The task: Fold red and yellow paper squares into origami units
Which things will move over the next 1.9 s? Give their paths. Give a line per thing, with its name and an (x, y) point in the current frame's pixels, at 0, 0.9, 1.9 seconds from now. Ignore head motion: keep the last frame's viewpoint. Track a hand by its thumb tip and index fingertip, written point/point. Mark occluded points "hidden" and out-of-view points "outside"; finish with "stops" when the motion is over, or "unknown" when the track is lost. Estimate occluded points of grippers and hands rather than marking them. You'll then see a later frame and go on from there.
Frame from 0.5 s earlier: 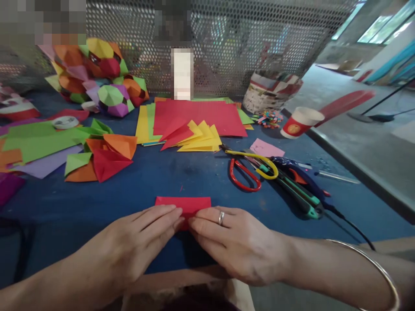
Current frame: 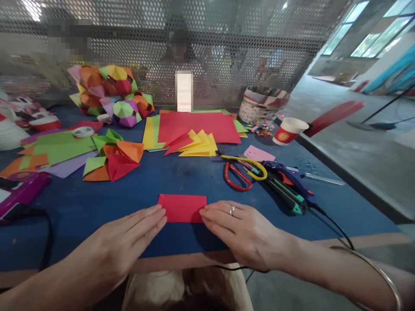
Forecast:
left hand: (127, 241)/(171, 224) (120, 244)/(166, 226) (160, 244)/(163, 204)
right hand: (217, 232)/(200, 225) (218, 240)/(194, 224) (219, 206)/(208, 202)

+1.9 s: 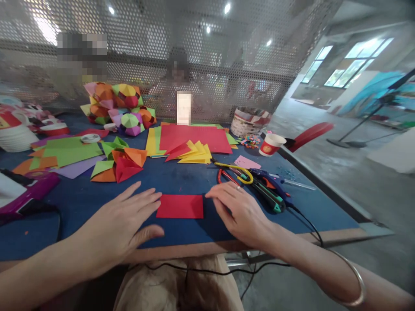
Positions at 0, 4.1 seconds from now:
red origami paper square: (180, 206) (184, 193)
left hand: (163, 234)/(166, 202) (169, 212)/(185, 216)
right hand: (214, 203)/(205, 200) (194, 199)/(190, 207)

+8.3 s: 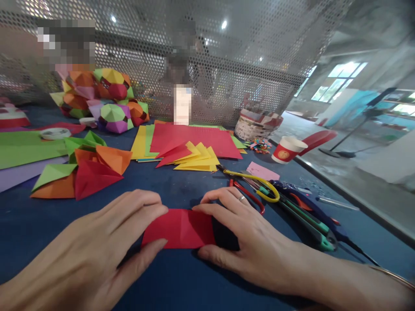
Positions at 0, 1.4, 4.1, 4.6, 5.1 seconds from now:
red origami paper square: (180, 229) (165, 189) (173, 218) (171, 221) (169, 226)
right hand: (197, 250)/(193, 215) (185, 219)/(176, 220) (179, 241)/(194, 236) (197, 233)/(192, 217) (203, 231)/(196, 230)

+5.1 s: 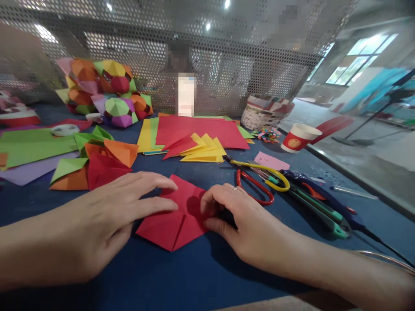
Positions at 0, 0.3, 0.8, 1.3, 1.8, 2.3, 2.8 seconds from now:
red origami paper square: (178, 214) (180, 215) (185, 218) (188, 216) (187, 220) (184, 214) (179, 214)
right hand: (211, 219)/(205, 218) (215, 220)/(198, 237) (215, 247)/(183, 265) (209, 256)/(178, 268) (211, 259)/(180, 266) (194, 264)/(178, 264) (205, 256)/(180, 263)

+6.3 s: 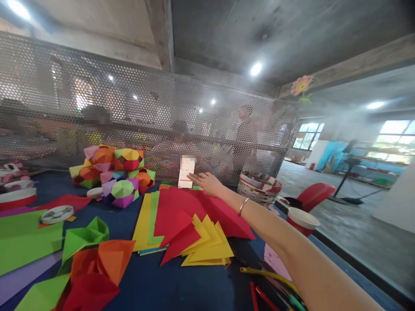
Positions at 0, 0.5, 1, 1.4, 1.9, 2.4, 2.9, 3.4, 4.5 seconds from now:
right hand: (203, 187)/(187, 177) (204, 186)/(188, 174) outside outside unknown

